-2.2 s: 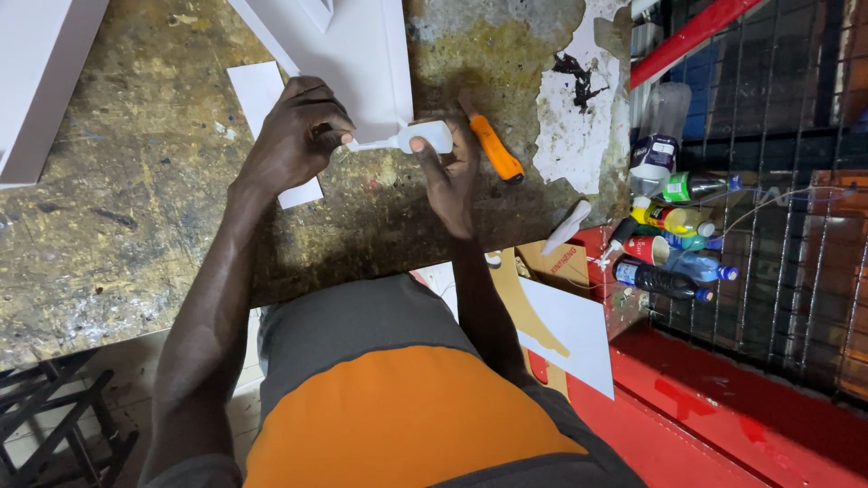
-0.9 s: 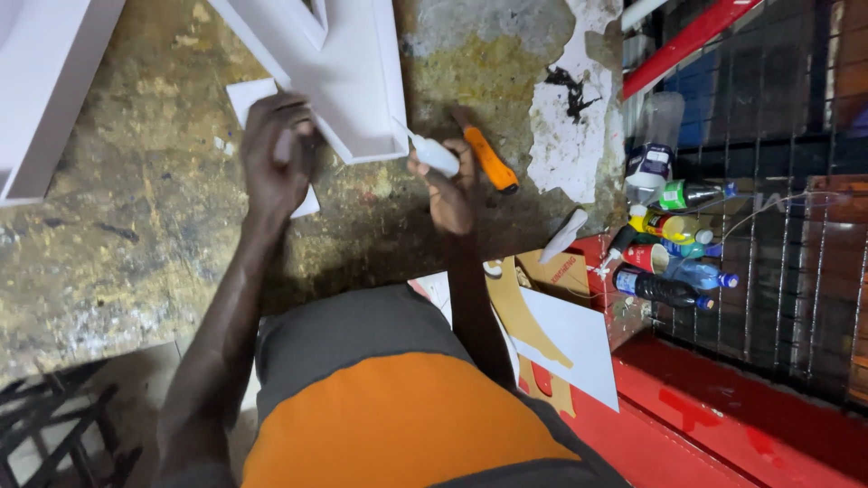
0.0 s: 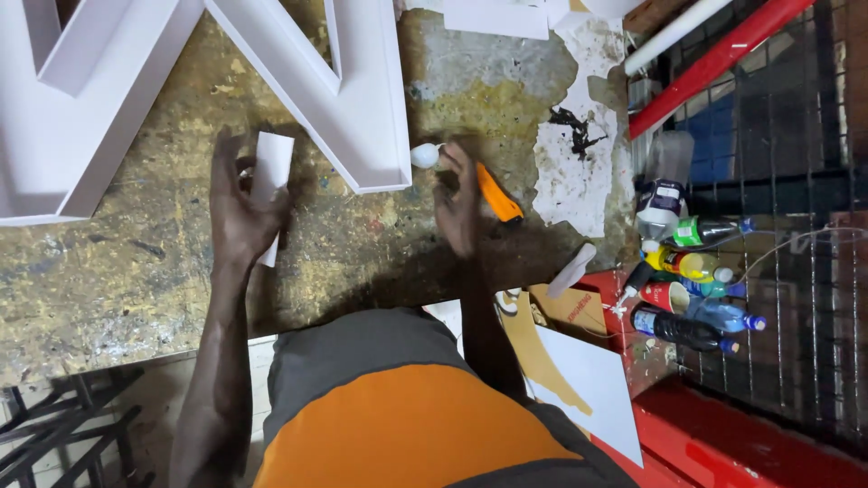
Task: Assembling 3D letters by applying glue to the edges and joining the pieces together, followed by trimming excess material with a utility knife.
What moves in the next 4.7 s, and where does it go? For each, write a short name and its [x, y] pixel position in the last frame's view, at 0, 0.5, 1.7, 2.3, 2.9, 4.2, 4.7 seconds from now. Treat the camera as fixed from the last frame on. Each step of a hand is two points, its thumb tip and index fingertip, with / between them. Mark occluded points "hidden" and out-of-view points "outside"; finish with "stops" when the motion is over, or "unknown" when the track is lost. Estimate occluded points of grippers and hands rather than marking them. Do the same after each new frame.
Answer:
small white glue bottle: [426, 156] [424, 155] [424, 155] [424, 155] [424, 155] [491, 204] [496, 205]
orange utility knife: [495, 192] [495, 192] [489, 181] [498, 179] [568, 115] stops
white plastic strip: [270, 190] [359, 206] hidden hidden hidden hidden hidden
left hand: [285, 188]/[222, 118] [376, 215]/[345, 147] [320, 153]/[308, 144] [336, 150]/[307, 138] [344, 164]/[323, 154] [344, 158]/[351, 155] [366, 166]/[348, 177]
right hand: [439, 186]/[454, 144] [367, 232]/[356, 223] [490, 188]/[504, 169] [489, 190]/[504, 171] [414, 176]/[432, 136] [482, 208]/[499, 188] [487, 205]/[504, 189]

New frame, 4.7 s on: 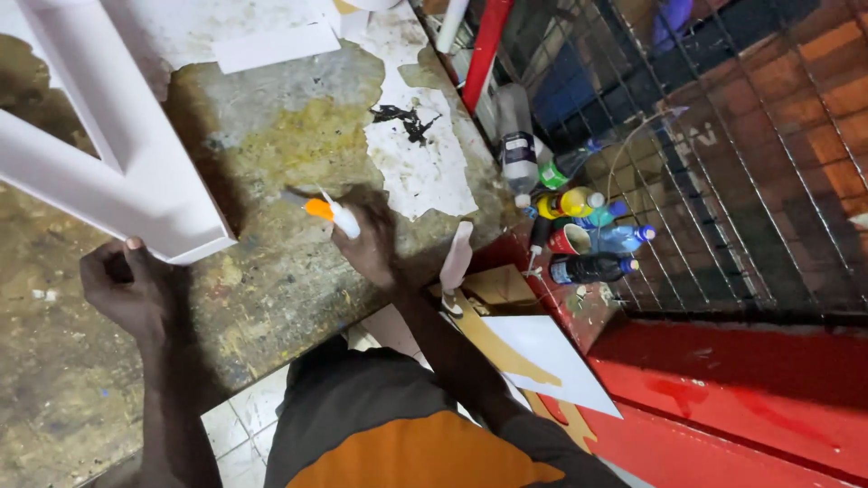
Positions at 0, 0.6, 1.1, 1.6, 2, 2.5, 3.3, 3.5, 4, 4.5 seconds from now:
small white glue bottle: [343, 220] [301, 167] [263, 66] [288, 154] outside [278, 158] [309, 137] [306, 126] [300, 118] [300, 118]
orange utility knife: [319, 209] [319, 209] [319, 209] [319, 209] [319, 209] [319, 209] [319, 209] [319, 209] [286, 156] [334, 184]
white plastic strip: [275, 47] [275, 47] [271, 45] [244, 148] outside hidden hidden hidden hidden hidden
left hand: [129, 234]/[132, 252] [68, 170]/[80, 200] [61, 160]/[75, 201] [64, 161]/[76, 201] [77, 162]/[90, 199] [69, 160]/[83, 199] [78, 167]/[89, 199] stops
right hand: [336, 223]/[341, 201] [281, 167]/[289, 164] [262, 77]/[258, 61] [269, 167]/[269, 149] [184, 14]/outside [259, 163]/[269, 146] [286, 136]/[301, 123] [289, 128]/[303, 114] [289, 186]/[299, 150] [348, 174]/[332, 186]

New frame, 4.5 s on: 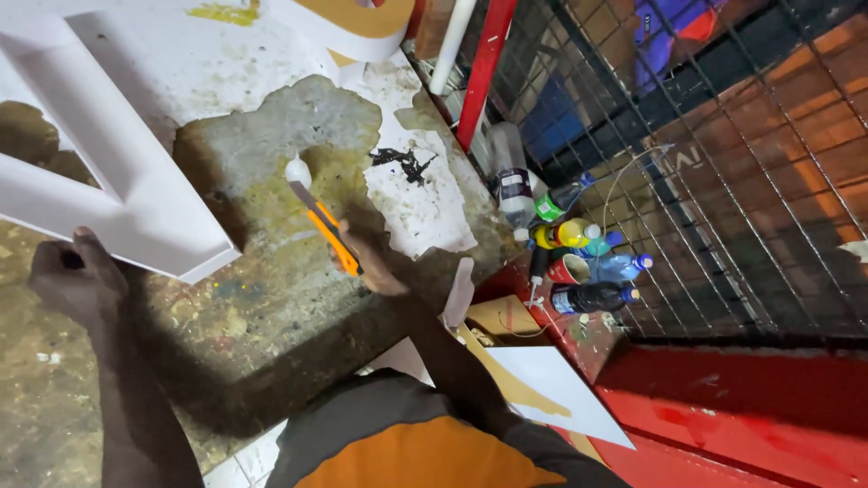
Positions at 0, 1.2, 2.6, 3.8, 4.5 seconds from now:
small white glue bottle: [297, 171] [297, 171] [297, 171] [223, 91] [200, 84]
orange utility knife: [330, 233] [323, 162] [338, 161] [246, 90] [235, 88]
large 3D letter M: [27, 192] [27, 192] [27, 192] [27, 192] outside
right hand: [343, 223]/[328, 233] [317, 182]/[321, 166] [319, 185]/[334, 166] [248, 117]/[261, 77] [273, 219]/[271, 199]

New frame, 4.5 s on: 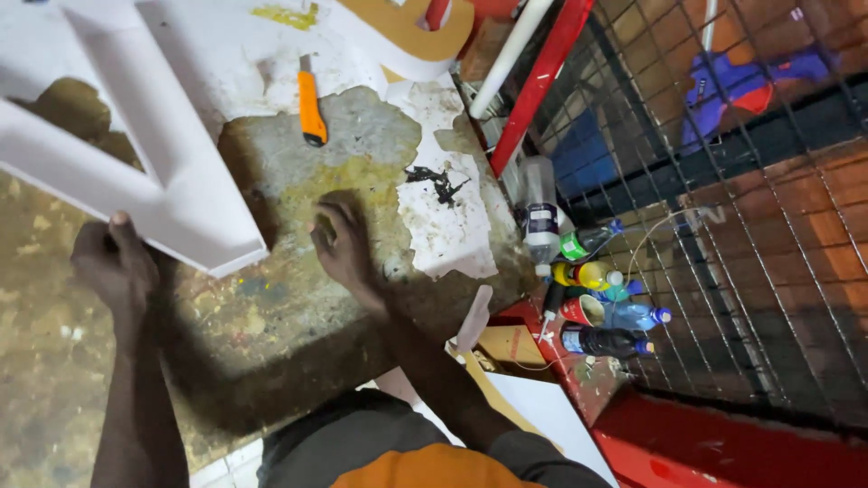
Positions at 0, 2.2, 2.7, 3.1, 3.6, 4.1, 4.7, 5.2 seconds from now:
large 3D letter M: [24, 142] [150, 149] [212, 167] [222, 195] [200, 252] [214, 249] [214, 225] [205, 226]
right hand: [311, 227]/[312, 207] [381, 200]/[426, 170] [381, 256]/[412, 221] [408, 243]/[439, 222] [365, 254]/[384, 243] [363, 277]/[404, 238] [360, 236]/[381, 207] [355, 251]/[351, 228]

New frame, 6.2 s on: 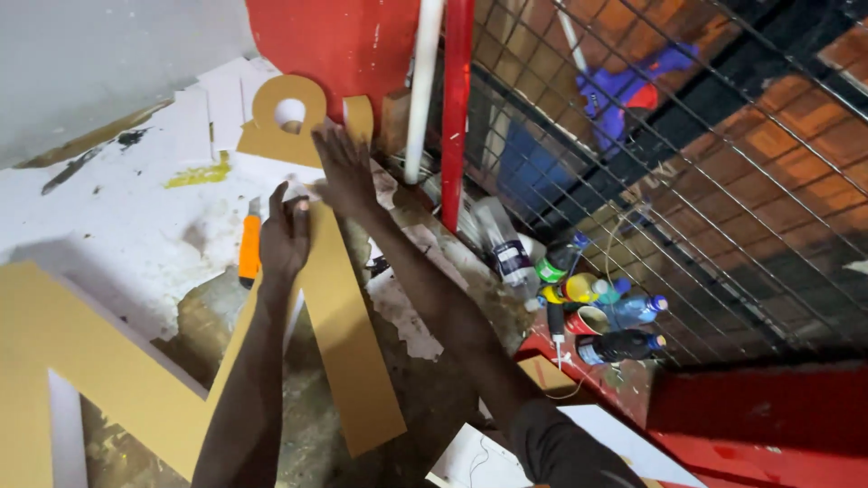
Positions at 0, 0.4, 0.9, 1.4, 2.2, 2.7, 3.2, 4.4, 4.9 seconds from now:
3D letter e: [301, 129] [288, 137] [190, 267] [191, 307] [162, 375] [154, 377] [148, 396] stops
3D letter r: hidden hidden [293, 138] [282, 173] [289, 320] [292, 325] [291, 318] [304, 323] [316, 335]
left hand: [302, 206]/[285, 183] [299, 197]/[257, 193] [215, 281]/[193, 273] [194, 358]/[184, 322] [71, 424]/[17, 418] [126, 450]/[61, 452] [308, 452]/[272, 424] [305, 408]/[284, 369] [319, 435]/[282, 387]
right hand: [317, 188]/[313, 135] [299, 199]/[297, 160] [311, 203]/[327, 177] [330, 235]/[342, 198] [327, 393]/[347, 344] [319, 412]/[353, 361] [340, 383]/[343, 357] [333, 402]/[336, 375] [333, 419]/[335, 380]

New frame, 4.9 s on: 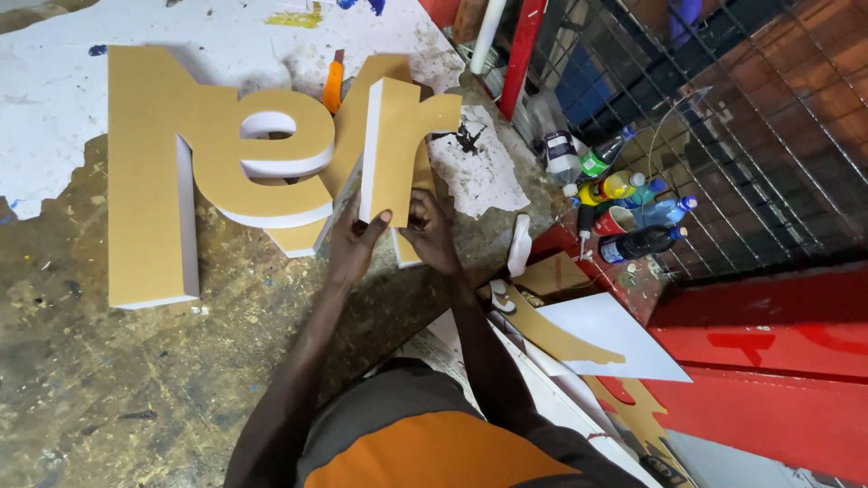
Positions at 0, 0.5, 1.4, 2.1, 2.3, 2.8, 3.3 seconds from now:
3D letter r: [396, 142] [385, 137] [372, 132] [377, 137] [377, 133] [395, 161] [384, 170]
left hand: [394, 209]/[362, 181] [375, 204]/[370, 189] [350, 196]/[368, 191] [338, 194]/[372, 198] [333, 196]/[370, 198] [351, 225]/[375, 220] [350, 232]/[349, 211]
right hand: [394, 227]/[400, 194] [400, 218]/[403, 194] [391, 196]/[381, 195] [389, 214]/[376, 202] [396, 203]/[382, 188] [386, 147]/[427, 127] [401, 149]/[416, 148]

